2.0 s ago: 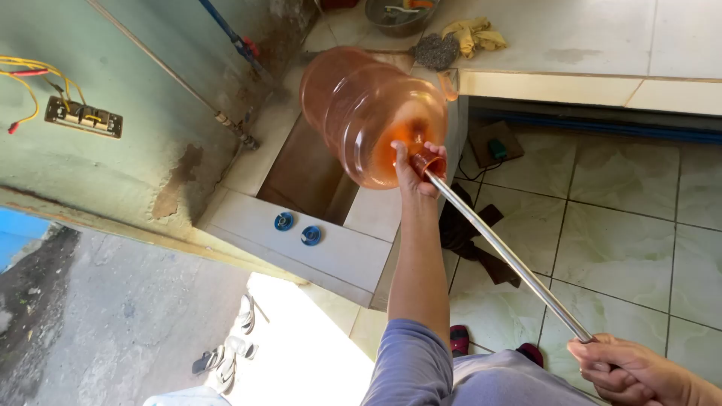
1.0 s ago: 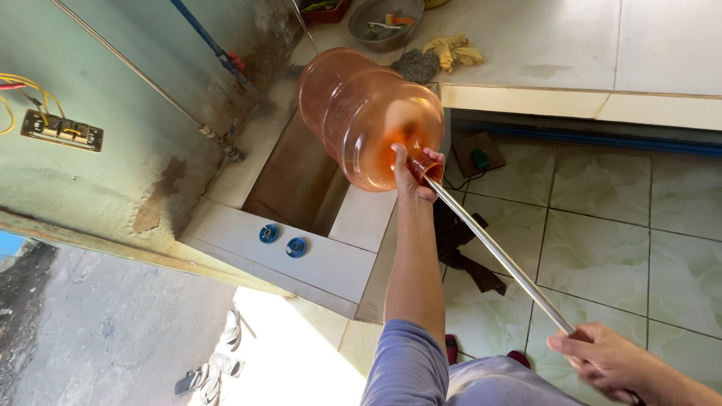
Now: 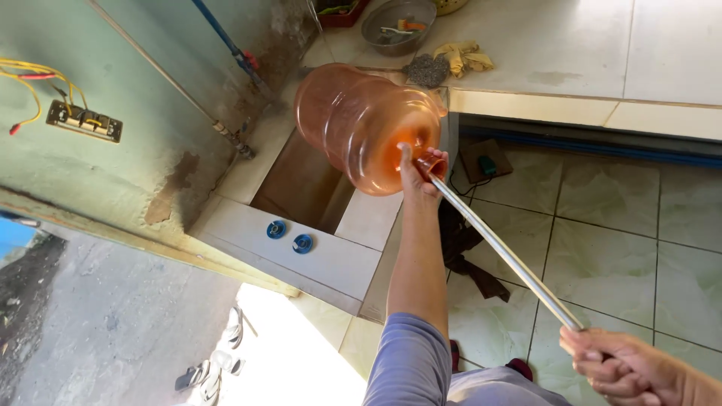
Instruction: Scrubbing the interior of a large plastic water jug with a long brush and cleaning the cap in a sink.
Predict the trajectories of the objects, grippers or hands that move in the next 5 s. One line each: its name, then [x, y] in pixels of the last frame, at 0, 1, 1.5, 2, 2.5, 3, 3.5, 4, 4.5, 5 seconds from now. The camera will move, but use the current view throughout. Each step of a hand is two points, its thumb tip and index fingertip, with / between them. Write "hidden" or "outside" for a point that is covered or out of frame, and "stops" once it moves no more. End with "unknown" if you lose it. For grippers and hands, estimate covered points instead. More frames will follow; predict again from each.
large orange plastic water jug: [369, 127] [390, 117] [384, 122] [382, 123] [382, 118] [383, 121] [384, 118] [384, 123] [376, 125] [375, 130]
long metal bottle brush with dark red handle: [494, 241] [512, 247] [513, 242] [508, 247] [501, 246] [499, 245] [504, 240] [522, 232] [516, 232] [517, 244]
left hand: [399, 142]/[424, 147] [422, 144]/[440, 147] [422, 143]/[439, 147] [419, 142]/[438, 147] [417, 142]/[435, 144] [413, 141]/[435, 145] [411, 139]/[433, 144] [411, 141]/[436, 149] [410, 145]/[437, 149] [415, 147]/[438, 147]
right hand: [571, 330]/[587, 359] [573, 341]/[595, 354] [580, 337]/[597, 350] [582, 344]/[601, 357] [576, 351]/[593, 372] [573, 344]/[592, 368] [580, 339]/[600, 360] [597, 327]/[619, 334] [603, 325]/[623, 339] [600, 345]/[619, 362]

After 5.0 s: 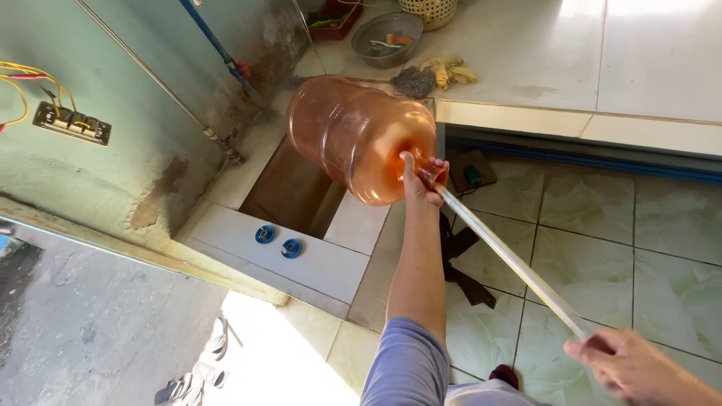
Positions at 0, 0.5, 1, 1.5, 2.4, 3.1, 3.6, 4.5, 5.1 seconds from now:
large orange plastic water jug: [363, 138] [372, 133] [369, 136] [366, 123] [350, 133] [356, 141] [357, 142] [372, 140] [369, 141]
long metal bottle brush with dark red handle: [500, 247] [496, 257] [487, 252] [449, 254] [428, 272] [455, 290] [455, 297] [505, 285] [508, 291]
left hand: [402, 154]/[423, 155] [401, 158]/[425, 162] [398, 158]/[422, 159] [381, 148]/[410, 150] [361, 160]/[390, 166] [385, 168]/[408, 170] [372, 167]/[400, 171] [391, 167]/[422, 174] [385, 171]/[416, 174]
right hand: [579, 342]/[598, 358] [572, 353]/[591, 365] [579, 351]/[592, 374] [490, 362]/[508, 386] [466, 386]/[483, 404] outside outside outside outside

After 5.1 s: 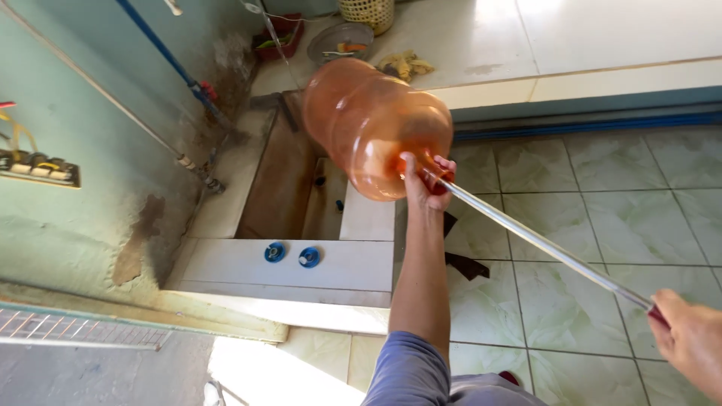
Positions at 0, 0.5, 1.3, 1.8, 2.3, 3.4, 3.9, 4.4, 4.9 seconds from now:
large orange plastic water jug: [378, 127] [385, 126] [385, 129] [376, 134] [371, 146] [359, 160] [362, 168] [376, 174] [388, 174]
long metal bottle brush with dark red handle: [535, 238] [532, 231] [528, 250] [526, 260] [528, 257] [363, 188] [329, 209] [367, 215] [386, 218]
left hand: [401, 152]/[428, 151] [404, 147]/[433, 147] [423, 148]/[439, 142] [416, 156]/[436, 149] [412, 162]/[429, 154] [385, 220]/[328, 188] [402, 207]/[374, 180] [424, 220]/[395, 186] [438, 225]/[413, 191]

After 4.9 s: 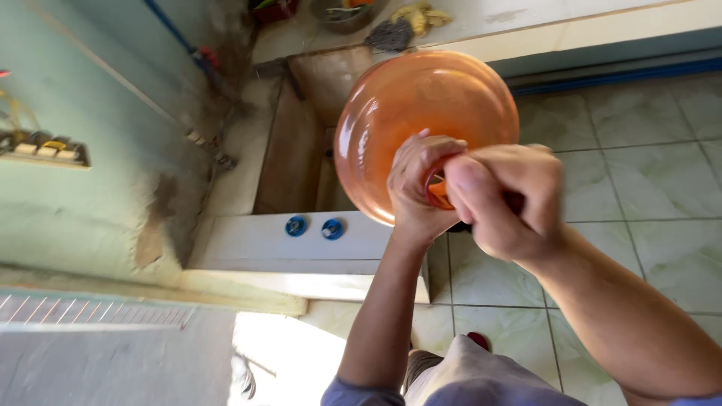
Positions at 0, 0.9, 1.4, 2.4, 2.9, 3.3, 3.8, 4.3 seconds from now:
large orange plastic water jug: [425, 133] [401, 142] [372, 159] [379, 159] [380, 153] [393, 152] [389, 158] [390, 158]
long metal bottle brush with dark red handle: [447, 180] [406, 183] [338, 206] [372, 236] [337, 206] [387, 247] [396, 239] [367, 217]
left hand: [484, 186]/[455, 151] [450, 182]/[424, 147] [405, 209]/[387, 175] [415, 222]/[398, 186] [425, 219]/[402, 182] [421, 211]/[410, 185] [428, 227]/[411, 190] [431, 225]/[412, 184]
right hand: [469, 170]/[482, 215] [420, 199]/[424, 220] [344, 224]/[355, 241] [340, 211]/[351, 233] [349, 243]/[369, 265] [354, 288]/[391, 273] [344, 217]/[363, 234] [389, 217]/[403, 245]

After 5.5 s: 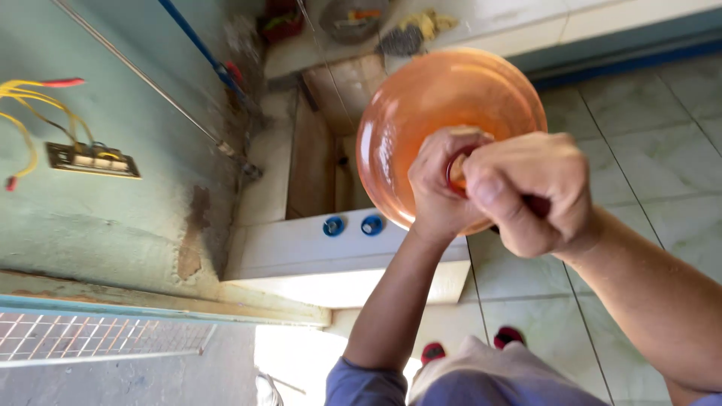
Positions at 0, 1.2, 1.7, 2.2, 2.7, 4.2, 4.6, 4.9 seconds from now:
large orange plastic water jug: [451, 133] [456, 147] [457, 146] [455, 141] [460, 130] [477, 128] [434, 138] [423, 143]
long metal bottle brush with dark red handle: [466, 169] [475, 199] [488, 254] [500, 195] [518, 129] [525, 181] [475, 166] [467, 203]
left hand: [510, 178]/[481, 151] [510, 219]/[495, 180] [493, 221]/[487, 193] [526, 213]/[526, 178] [590, 183]/[601, 159] [580, 232]/[601, 217] [532, 233]/[525, 203] [492, 208]/[490, 213]
right hand: [475, 183]/[501, 212] [523, 192]/[531, 235] [433, 246]/[481, 260] [642, 228]/[595, 245] [694, 186]/[686, 185] [605, 247]/[611, 248] [561, 241]/[561, 252] [559, 299]/[570, 302]

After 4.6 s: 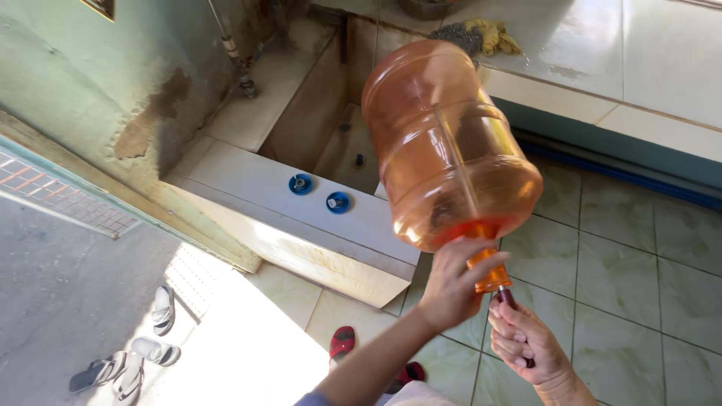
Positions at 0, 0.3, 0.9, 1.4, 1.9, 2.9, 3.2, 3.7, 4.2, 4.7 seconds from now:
large orange plastic water jug: [448, 149] [434, 150] [443, 150] [449, 145] [433, 148] [434, 104] [438, 109] [443, 119] [441, 120] [442, 125]
long metal bottle brush with dark red handle: [469, 197] [442, 227] [453, 240] [485, 276] [477, 284] [443, 214] [439, 145] [438, 152] [440, 154] [438, 168]
left hand: [486, 286]/[497, 256] [463, 244]/[458, 248] [491, 248]/[485, 246] [491, 228]/[489, 237] [493, 236]/[487, 238] [468, 188]/[462, 193] [466, 193]/[464, 201] [460, 200]/[461, 205] [463, 200]/[465, 210] [467, 221]/[468, 220]
right hand: [507, 305]/[501, 316] [474, 353]/[482, 361] [491, 359]/[496, 362] [510, 351]/[517, 354] [499, 361]/[503, 363] [453, 316]/[458, 327] [442, 256]/[449, 269] [437, 267]/[444, 285] [445, 275]/[451, 291] [445, 287]/[457, 306]

